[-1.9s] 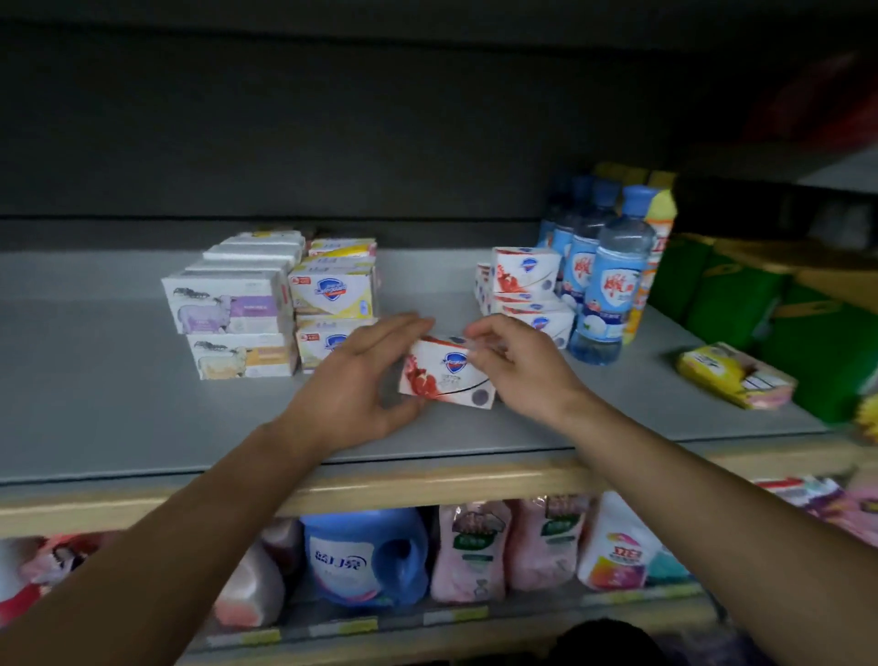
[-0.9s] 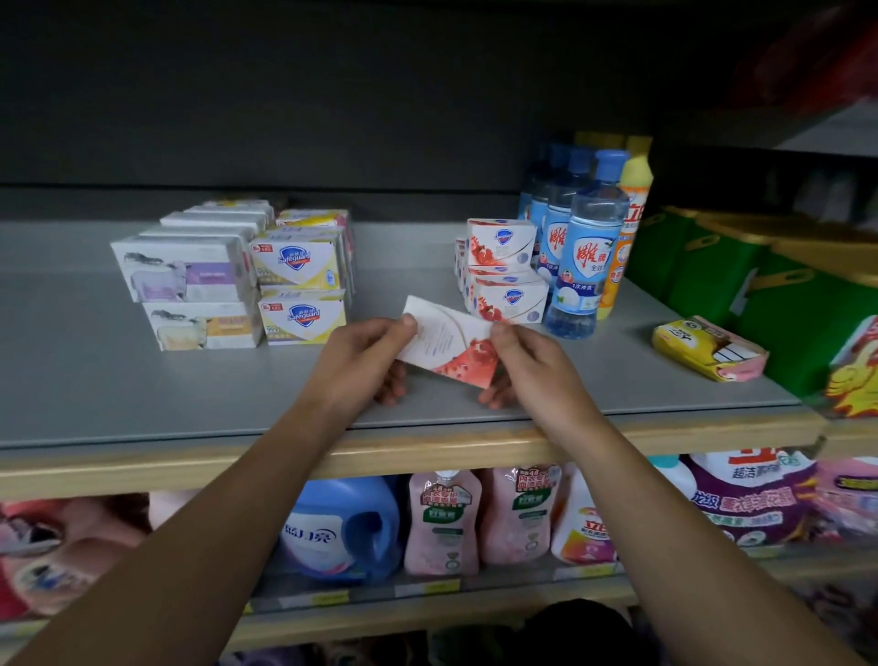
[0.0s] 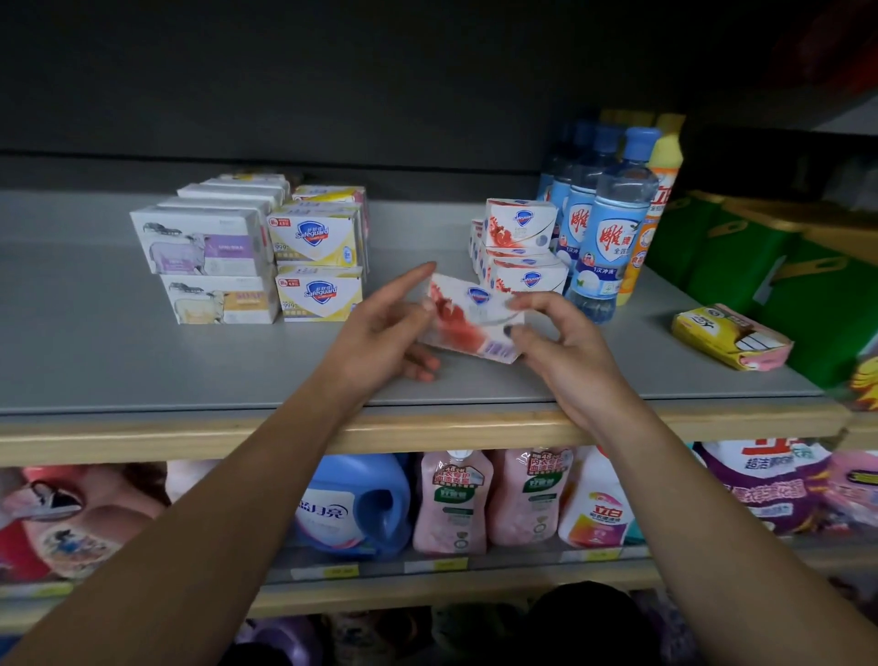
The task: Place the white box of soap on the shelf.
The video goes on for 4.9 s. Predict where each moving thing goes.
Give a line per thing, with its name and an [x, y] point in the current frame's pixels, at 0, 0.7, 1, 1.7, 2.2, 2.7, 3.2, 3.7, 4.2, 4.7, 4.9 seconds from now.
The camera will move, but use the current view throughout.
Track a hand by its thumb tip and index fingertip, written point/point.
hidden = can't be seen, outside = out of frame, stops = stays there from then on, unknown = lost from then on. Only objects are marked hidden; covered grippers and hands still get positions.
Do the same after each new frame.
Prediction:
white soap box with red pomegranate print: [473, 319] [468, 319] [471, 338] [543, 230] [532, 243] [536, 242] stops
left hand: [433, 305]/[436, 265] [440, 335]/[442, 294] [455, 344]/[457, 303] [525, 225]/[518, 202] [531, 251]/[520, 196] [536, 250]/[528, 209] [538, 249]/[538, 205] [539, 246]/[540, 197] [534, 246]/[542, 206] [397, 295]/[403, 272] [292, 343]/[292, 321]
right hand: [506, 326]/[505, 308] [493, 339]/[498, 298] [496, 331]/[501, 297] [535, 351]/[544, 333] [542, 349]/[544, 335] [542, 350]/[546, 336] [539, 350]/[544, 332] [539, 350]/[544, 332] [540, 350]/[544, 334] [487, 328]/[494, 303] [409, 310]/[417, 281]

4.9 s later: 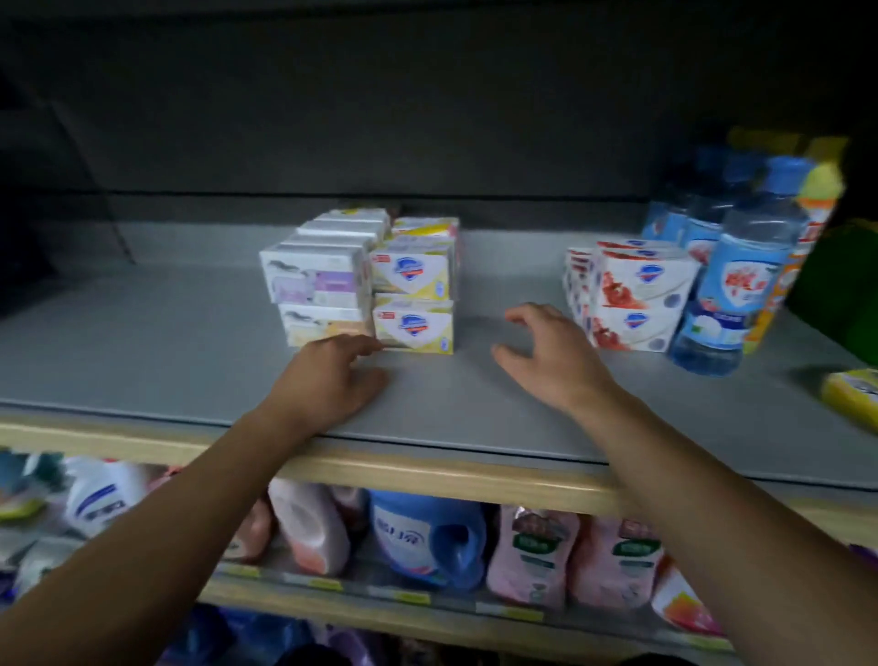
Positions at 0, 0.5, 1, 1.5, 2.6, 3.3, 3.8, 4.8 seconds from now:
white and yellow Safeguard soap box: [413, 327] [405, 328] [443, 347] [474, 355] [475, 351] [463, 354] [475, 373] [538, 281]
left hand: [382, 376]/[383, 353] [364, 382]/[352, 380] [430, 369]/[411, 299] [439, 316]/[440, 368] [440, 353]/[443, 324] [448, 368]/[444, 319] [458, 369]/[448, 329] [526, 276]/[523, 254]
right hand: [496, 349]/[506, 319] [434, 344]/[432, 306] [479, 350]/[469, 321] [515, 340]/[505, 355] [505, 361]/[509, 336] [496, 357]/[496, 341] [527, 338]/[525, 342] [602, 294]/[627, 251]

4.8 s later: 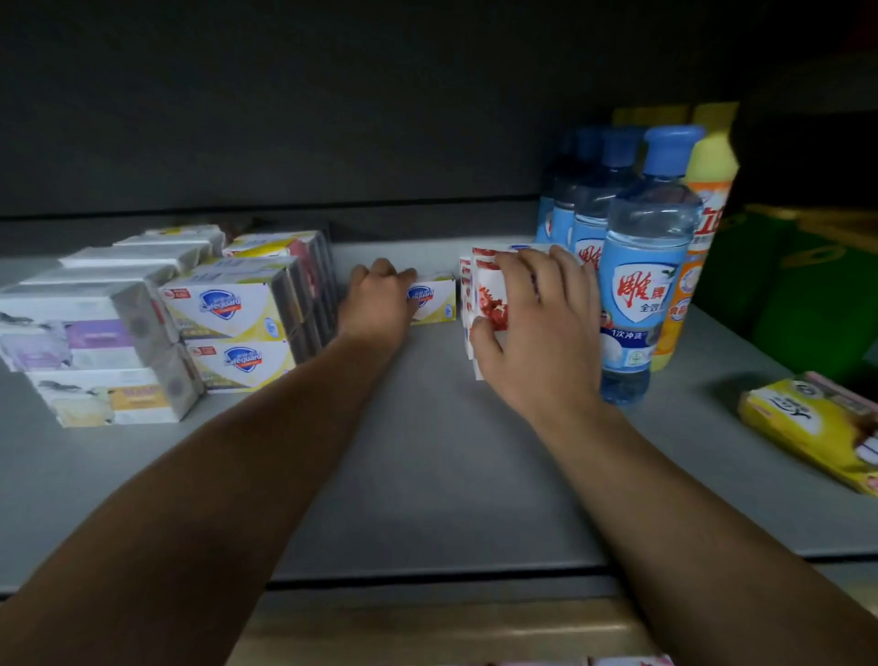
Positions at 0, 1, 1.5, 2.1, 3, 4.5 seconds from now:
white and yellow Safeguard soap box: [224, 306] [224, 306] [224, 306] [217, 302] [180, 448] [169, 450]
left hand: [411, 295]/[408, 269] [410, 298]/[405, 265] [178, 467]/[183, 423] [151, 485]/[142, 489] [127, 420]/[152, 395] [143, 456]/[137, 414]
right hand: [482, 316]/[508, 259] [481, 314]/[507, 257] [293, 324]/[312, 262] [255, 332]/[248, 265] [229, 475]/[234, 389] [247, 448]/[243, 418]

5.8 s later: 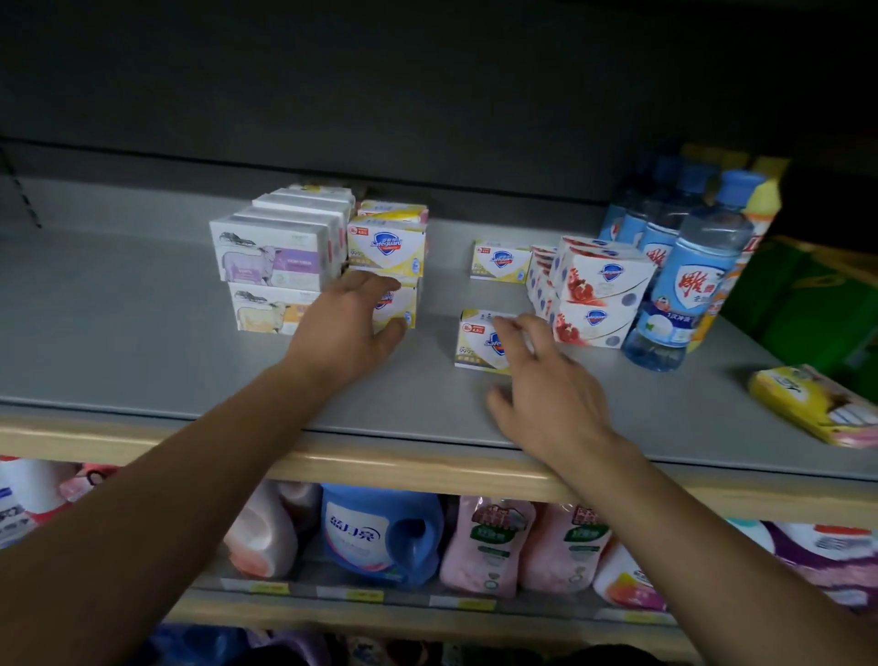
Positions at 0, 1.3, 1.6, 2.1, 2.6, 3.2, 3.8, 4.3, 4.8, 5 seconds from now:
white and yellow Safeguard soap box: [491, 342] [489, 266] [488, 265] [503, 268] stops
white and yellow Safeguard soap box: [394, 303] [394, 303] [394, 303] [385, 297] [376, 313] [460, 350] [475, 336] [467, 345] [463, 350] [464, 339]
left hand: [398, 324]/[392, 287] [401, 322]/[397, 288] [402, 321]/[397, 288] [387, 304]/[384, 273] [355, 330]/[344, 286] [436, 317]/[441, 341] [429, 314]/[434, 345] [428, 347]/[431, 295] [424, 346]/[427, 333] [435, 346]/[433, 319]
right hand: [493, 382]/[498, 317] [468, 282]/[492, 243] [468, 281]/[490, 247] [410, 319]/[407, 279] [409, 319]/[410, 284] [488, 372]/[496, 315] [505, 343]/[497, 335] [498, 358]/[496, 329] [491, 376]/[496, 331] [495, 354]/[497, 326]

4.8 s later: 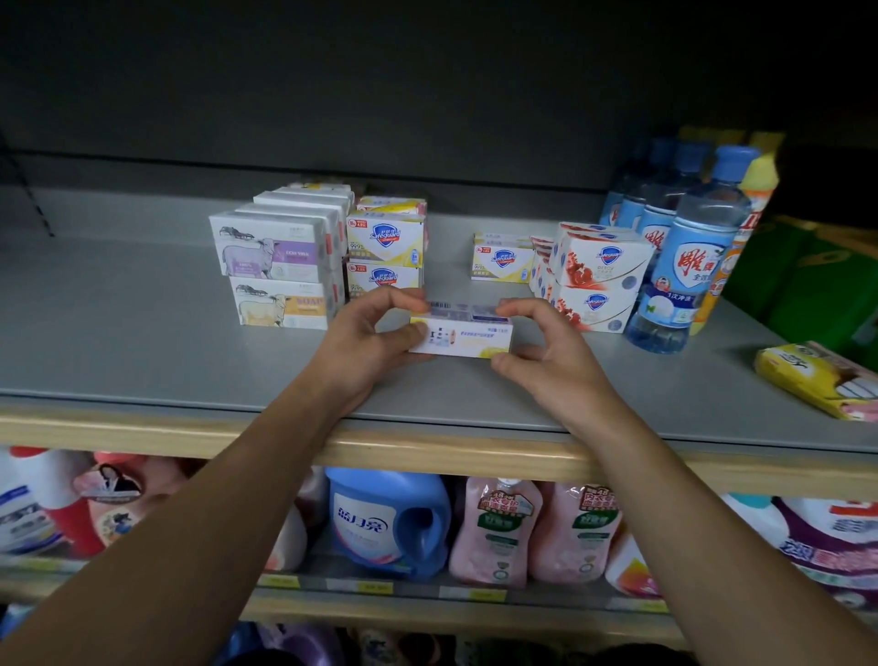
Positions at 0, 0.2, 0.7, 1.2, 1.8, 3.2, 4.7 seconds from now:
white and yellow Safeguard soap box: [461, 332] [462, 321] [466, 346] [487, 305] [508, 269] stops
white and yellow Safeguard soap box: [386, 238] [386, 238] [386, 238] [386, 238] [386, 238] [385, 237] [394, 322]
left hand: [423, 331]/[426, 317] [434, 330]/[431, 303] [449, 346]/[451, 304] [483, 300]/[482, 276] [505, 263]/[501, 243] [384, 348]/[360, 358] [341, 289]/[337, 341]
right hand: [491, 359]/[494, 313] [494, 337]/[495, 308] [550, 292]/[559, 268] [566, 288]/[591, 233] [572, 278]/[590, 232] [404, 264]/[416, 212] [434, 291]/[417, 343]

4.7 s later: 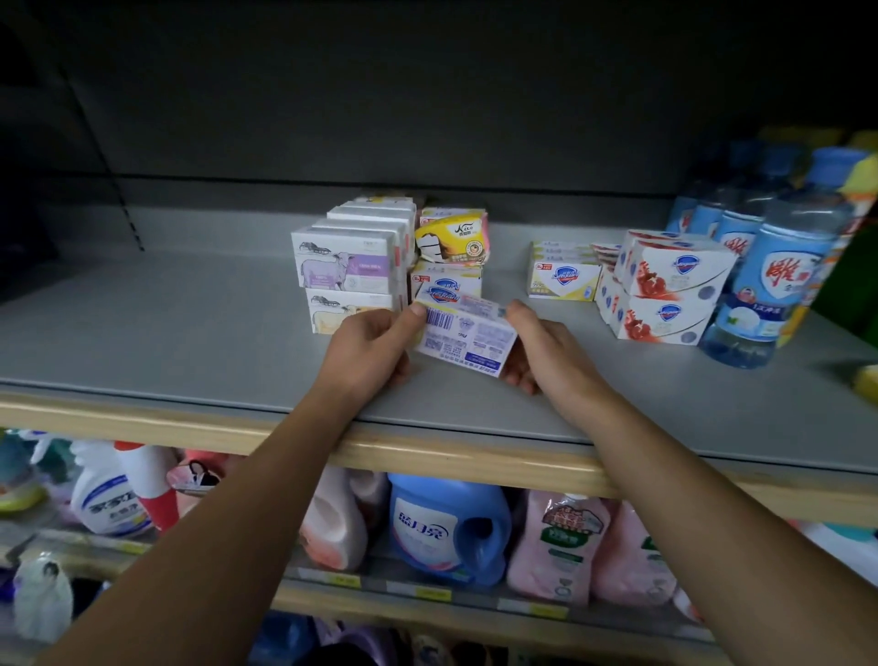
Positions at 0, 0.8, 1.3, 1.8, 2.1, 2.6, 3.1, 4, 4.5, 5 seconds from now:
white and yellow Safeguard soap box: [464, 334] [462, 326] [456, 335] [464, 350] [466, 350] [540, 323] [570, 289] stops
left hand: [416, 302]/[409, 351] [421, 329]/[418, 291] [423, 332]/[424, 320] [436, 335]/[430, 313] [451, 349]/[448, 309] [537, 315]/[543, 293] [569, 284]/[572, 265] [514, 347]/[506, 323] [426, 359]/[406, 363] [419, 357]/[395, 367]
right hand: [509, 304]/[487, 354] [489, 335]/[490, 311] [480, 355]/[485, 324] [497, 318]/[499, 338] [533, 295]/[533, 282] [635, 304]/[669, 250] [639, 299]/[667, 247] [639, 304]/[670, 244] [500, 325]/[500, 276] [466, 298]/[466, 271]

